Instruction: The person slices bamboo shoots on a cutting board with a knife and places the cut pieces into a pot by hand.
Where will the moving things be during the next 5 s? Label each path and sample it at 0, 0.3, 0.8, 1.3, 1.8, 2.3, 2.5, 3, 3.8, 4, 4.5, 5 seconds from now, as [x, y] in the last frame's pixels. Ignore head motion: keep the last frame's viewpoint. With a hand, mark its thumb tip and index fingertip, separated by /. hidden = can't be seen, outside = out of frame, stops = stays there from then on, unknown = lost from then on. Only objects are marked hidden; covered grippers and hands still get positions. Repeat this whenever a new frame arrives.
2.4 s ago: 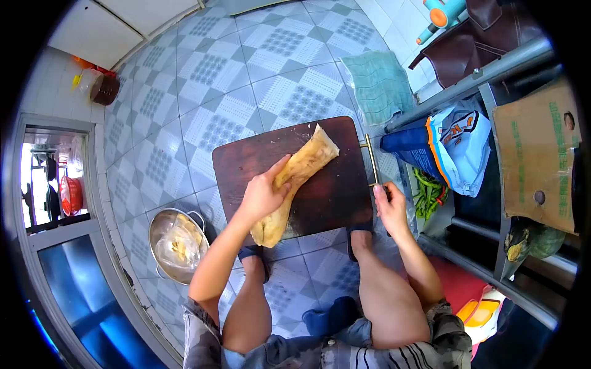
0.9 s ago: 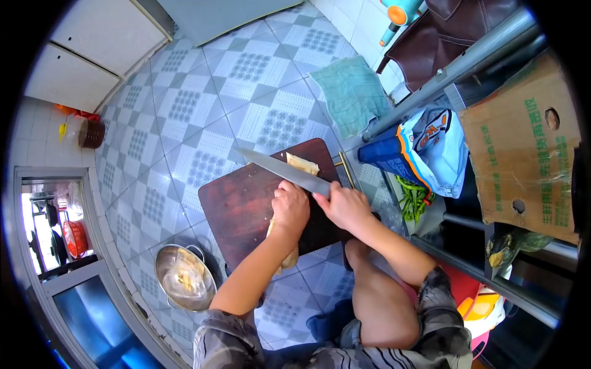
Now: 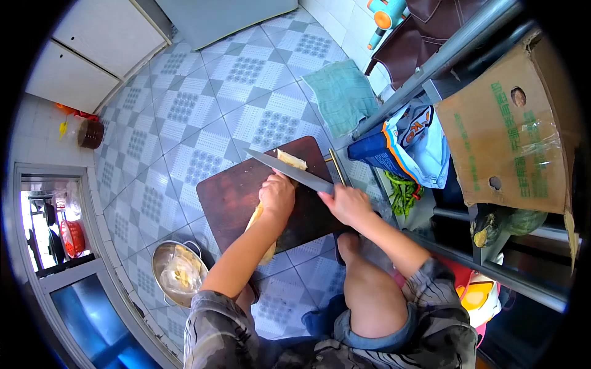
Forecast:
long kitchen knife: [299, 175] [297, 177] [290, 169] [286, 173] [274, 176] [287, 180] [266, 174] [267, 173] [301, 182] [261, 170] stops
large bamboo shoot: [274, 203] [270, 203] [268, 203] [268, 208] [262, 212] stops
left hand: [282, 186]/[273, 170] [277, 188]/[268, 170] [271, 186]/[255, 167] [270, 192]/[251, 176] [266, 192]/[252, 178] [268, 194]/[253, 175] [270, 194]/[257, 174] [271, 192]/[258, 174] [272, 195]/[258, 173] [271, 198]/[254, 174] stops
right hand: [321, 193]/[340, 196] [317, 198]/[334, 202] [313, 184]/[334, 181] [313, 185]/[333, 179] [298, 191]/[318, 191] [311, 198]/[331, 197] [288, 186]/[309, 186] [291, 185]/[311, 184] [322, 200]/[342, 200] [284, 183]/[304, 180] [283, 181]/[304, 179] [279, 181]/[300, 178]

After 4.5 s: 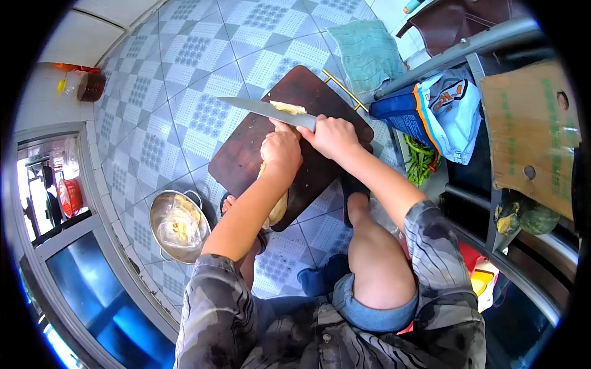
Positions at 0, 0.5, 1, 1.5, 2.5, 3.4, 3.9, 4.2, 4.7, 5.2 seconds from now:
long kitchen knife: [279, 113] [276, 111] [266, 107] [318, 123] [289, 128] [317, 140] [323, 139] [281, 116] [287, 119] [292, 119]
left hand: [285, 150]/[268, 119] [284, 149]/[269, 119] [286, 149]/[271, 120] [285, 149]/[269, 119] [285, 148]/[277, 145] [291, 151]/[277, 132] [287, 153]/[271, 125] [290, 148]/[273, 121] stops
right hand: [301, 129]/[323, 129] [298, 128]/[320, 128] [284, 123]/[309, 128] [342, 143]/[361, 150] [311, 151]/[334, 155] [340, 165]/[362, 169] [343, 163]/[364, 166] [297, 134]/[320, 135] [309, 137]/[331, 140] [311, 140]/[333, 144]

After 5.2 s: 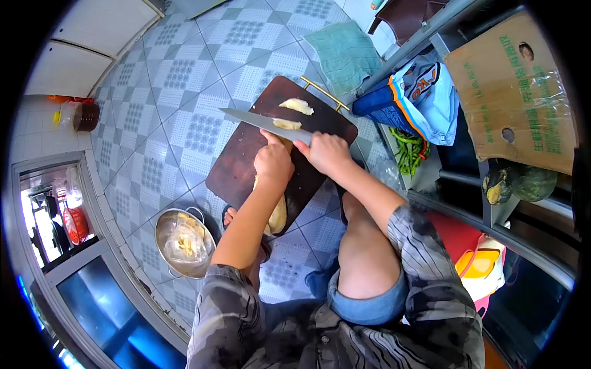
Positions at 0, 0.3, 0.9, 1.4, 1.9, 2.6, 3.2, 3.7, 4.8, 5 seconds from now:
long kitchen knife: [277, 127] [301, 137] [300, 132] [284, 131] [269, 135] [283, 137] [312, 151] [312, 150] [292, 139] [276, 131]
left hand: [281, 159]/[260, 131] [283, 161]/[261, 133] [280, 161]/[259, 131] [281, 161]/[262, 135] [283, 159]/[272, 155] [283, 160]/[265, 139] [282, 161]/[263, 136] stops
right hand: [296, 144]/[319, 146] [320, 158]/[342, 160] [324, 146]/[346, 152] [310, 145]/[327, 159] [292, 153]/[314, 154] [306, 156]/[326, 161] [333, 174]/[353, 179] [332, 173]/[353, 179] [311, 156]/[334, 158] [297, 149]/[321, 152]

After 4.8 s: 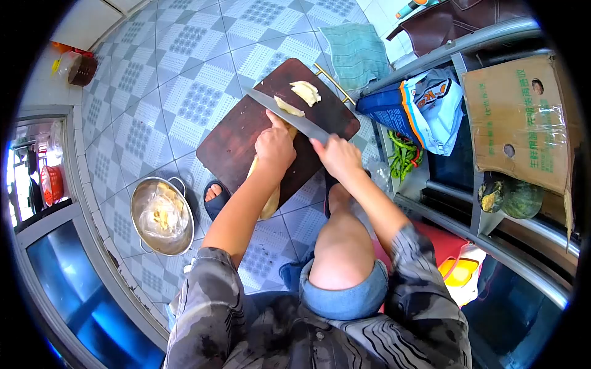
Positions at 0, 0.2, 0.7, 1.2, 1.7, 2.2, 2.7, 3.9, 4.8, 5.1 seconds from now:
long kitchen knife: [296, 121] [283, 111] [274, 104] [309, 123] [334, 93] [343, 98] [343, 112] [324, 114] [319, 106] [318, 106]
large bamboo shoot: [270, 158] [271, 158] [270, 158] [272, 157] [270, 140] [237, 145] stops
bunch of bamboo shoot slices: [306, 92] [306, 92] [306, 92] [306, 92] [306, 92] [308, 92] [309, 91] [158, 197] [161, 222] [158, 219]
left hand: [282, 146]/[265, 115] [281, 144]/[268, 112] [283, 146]/[265, 113] [281, 148]/[264, 113] [291, 126]/[267, 90] [302, 88]/[299, 67] [305, 90]/[302, 83] [156, 212]/[152, 207] [159, 222]/[157, 223] [158, 218]/[156, 220]
right hand: [313, 142]/[334, 148] [301, 132]/[322, 139] [292, 125]/[313, 133] [335, 144]/[351, 155] [353, 120]/[352, 145] [357, 127]/[350, 151] [352, 129]/[348, 152] [341, 133]/[339, 155] [336, 134]/[337, 155] [336, 134]/[336, 156]

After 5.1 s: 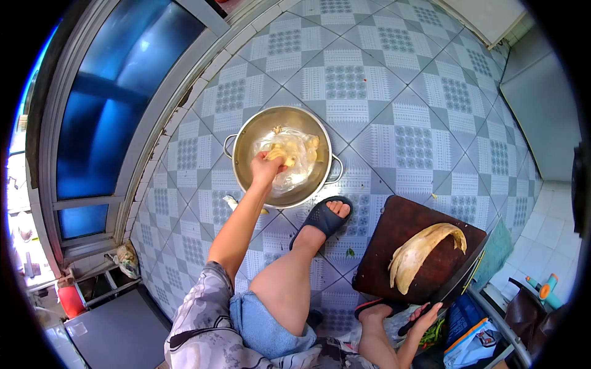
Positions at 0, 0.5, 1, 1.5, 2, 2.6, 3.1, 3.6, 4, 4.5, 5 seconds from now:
long kitchen knife: [458, 278] [459, 278] [459, 279] [451, 277] [455, 274] [476, 289] [467, 283] [458, 270] [464, 254] stops
large bamboo shoot: [419, 245] [419, 245] [419, 245] [419, 245] [419, 240] [472, 248] [427, 264] [429, 266] [417, 260] stops
left hand: [282, 157]/[274, 152] [295, 155]/[271, 131] [296, 159]/[291, 153] [351, 171]/[350, 161] [435, 246]/[442, 222] [475, 256]/[491, 242] [434, 277]/[454, 253] [443, 277]/[454, 258] [433, 268]/[440, 254] [437, 270]/[445, 256] [436, 265]/[442, 256]
right hand: [442, 303]/[424, 309] [441, 303]/[424, 309] [441, 304]/[424, 309] [436, 303]/[420, 309] [437, 305]/[423, 311] [454, 317]/[436, 321] [450, 310]/[439, 314] [444, 295]/[441, 303] [453, 279]/[450, 286] [454, 283]/[449, 291] [452, 282]/[447, 291]

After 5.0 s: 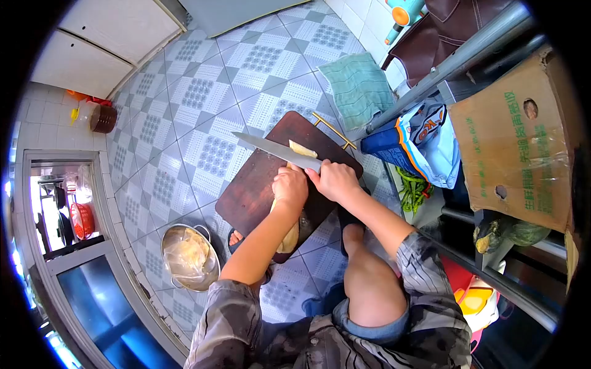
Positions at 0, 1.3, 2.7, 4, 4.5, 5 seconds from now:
long kitchen knife: [286, 154] [315, 168] [317, 172] [275, 152] [301, 162] [291, 182]
large bamboo shoot: [288, 196] [290, 197] [286, 199] [285, 203] [280, 207] [281, 208]
left hand: [295, 179]/[287, 171] [300, 190]/[284, 158] [294, 196]/[277, 162] [293, 196]/[279, 163] [291, 200]/[271, 168] [291, 200]/[281, 192]
right hand: [309, 171]/[328, 174] [336, 186]/[353, 188] [338, 193]/[356, 196] [292, 170]/[312, 174] [326, 184]/[342, 192] [313, 202]/[334, 202]

